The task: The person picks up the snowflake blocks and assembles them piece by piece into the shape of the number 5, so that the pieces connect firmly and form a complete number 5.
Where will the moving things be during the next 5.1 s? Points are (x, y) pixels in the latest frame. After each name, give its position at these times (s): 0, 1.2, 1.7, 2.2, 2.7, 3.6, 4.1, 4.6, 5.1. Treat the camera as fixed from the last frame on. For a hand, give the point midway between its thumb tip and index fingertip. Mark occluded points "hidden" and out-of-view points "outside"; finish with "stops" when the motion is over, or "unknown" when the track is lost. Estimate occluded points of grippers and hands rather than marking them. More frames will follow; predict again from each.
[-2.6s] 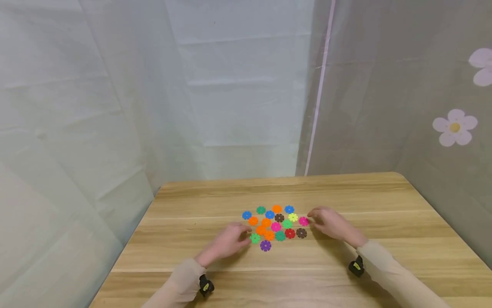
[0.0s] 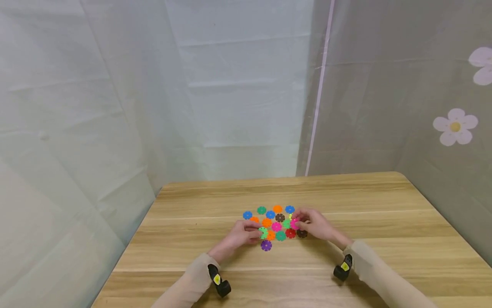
light green snowflake block: (263, 233) (271, 229) (273, 229) (273, 227) (271, 228) (267, 228) (264, 231) (263, 233) (262, 235)
magenta snowflake block: (294, 224) (280, 227) (280, 226) (279, 225) (278, 226) (274, 225) (271, 229) (270, 232) (270, 234)
left hand: (254, 232) (263, 227) (263, 227) (263, 226) (261, 225) (258, 225) (255, 229) (254, 232) (253, 234)
right hand: (286, 224) (272, 227) (271, 227) (271, 225) (270, 226) (271, 225) (278, 232) stops

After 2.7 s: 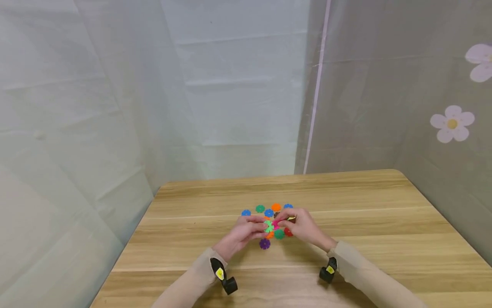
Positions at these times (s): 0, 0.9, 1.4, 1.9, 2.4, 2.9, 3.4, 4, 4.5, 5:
light green snowflake block: (269, 227) (265, 226) (262, 229) (261, 232) (260, 234) (259, 233) (259, 232) stops
magenta snowflake block: (276, 224) (272, 224) (269, 227) (268, 230) (268, 233) (267, 232) stops
red snowflake block: (288, 232) (288, 232) (288, 232) (288, 231) (288, 232) (286, 230) (281, 227) (278, 228) stops
left hand: (259, 224) (256, 223) (253, 227) (252, 231) (251, 233) (250, 232) (250, 231) stops
right hand: (268, 224) (269, 223) (276, 231) (278, 234) (277, 234) (275, 231) (272, 227) (269, 226) stops

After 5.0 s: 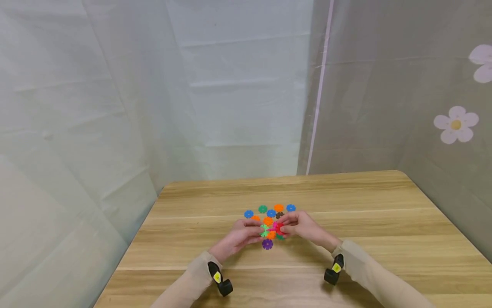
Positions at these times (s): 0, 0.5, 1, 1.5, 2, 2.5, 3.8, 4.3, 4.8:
light green snowflake block: (264, 230) (264, 229) (265, 229) (261, 227) (260, 222) (256, 220) (248, 219) stops
magenta snowflake block: (272, 228) (272, 228) (272, 228) (270, 227) (267, 224) (264, 220) (255, 220) stops
red snowflake block: (279, 229) (279, 228) (278, 229) (276, 227) (275, 224) (272, 220) (263, 220) stops
right hand: (271, 227) (270, 226) (270, 228) (268, 225) (269, 222) (265, 218) (290, 225) (294, 234) (285, 230)

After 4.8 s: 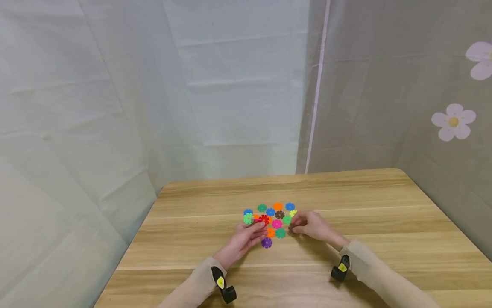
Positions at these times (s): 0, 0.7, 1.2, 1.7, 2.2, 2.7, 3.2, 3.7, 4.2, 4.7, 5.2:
light green snowflake block: (248, 219) (252, 219) (252, 219) (250, 217) (249, 214) (251, 216) (248, 211) (246, 218) (241, 218) stops
magenta snowflake block: (257, 220) (260, 220) (260, 220) (258, 219) (258, 216) (259, 217) (256, 213) (254, 218) (249, 218) stops
red snowflake block: (264, 220) (267, 221) (268, 220) (266, 219) (265, 216) (267, 218) (263, 215) (261, 216) (257, 216) stops
brown snowflake block: (293, 228) (278, 224) (276, 222) (274, 220) (274, 218) (274, 219) (271, 217) (269, 217) (266, 216) stops
right hand: (284, 229) (271, 225) (267, 224) (267, 221) (267, 221) (267, 222) (263, 221) (263, 220) (265, 222) (269, 232) (271, 236)

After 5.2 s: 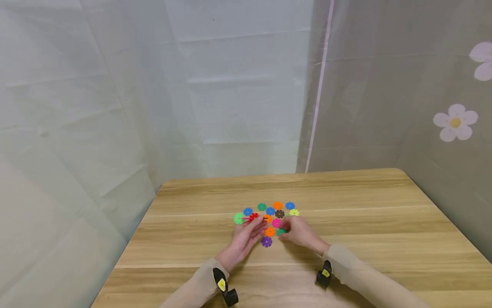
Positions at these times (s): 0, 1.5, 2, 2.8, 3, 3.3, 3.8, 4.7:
light green snowflake block: (239, 219) (241, 220) (243, 221) (244, 222) (244, 221) (244, 221) (243, 221) (254, 206)
magenta snowflake block: (247, 219) (249, 220) (251, 221) (251, 223) (251, 222) (252, 222) (251, 222) (257, 213)
teal green snowflake block: (281, 232) (278, 224) (276, 222) (276, 224) (276, 224) (276, 225) (274, 226) (273, 233)
left hand: (254, 219) (256, 222) (258, 222) (260, 223) (259, 224) stops
right hand: (271, 236) (271, 222) (270, 221) (269, 223) (268, 223) (268, 224) (267, 226) (268, 233)

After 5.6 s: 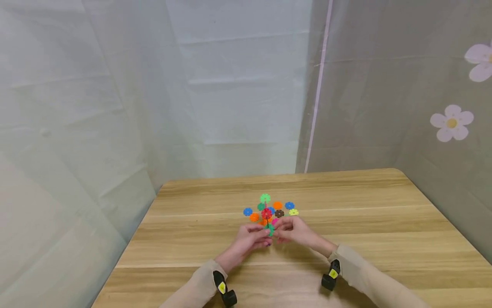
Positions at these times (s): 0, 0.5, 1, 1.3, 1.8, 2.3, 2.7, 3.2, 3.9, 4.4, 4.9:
light green snowflake block: hidden (286, 219) (286, 219) (286, 219) (289, 226) (289, 229) (287, 227) (282, 223) (277, 225) stops
right hand: (266, 234) (278, 228) (285, 227) (284, 222) (280, 227) (281, 231) (277, 230) (273, 227) stops

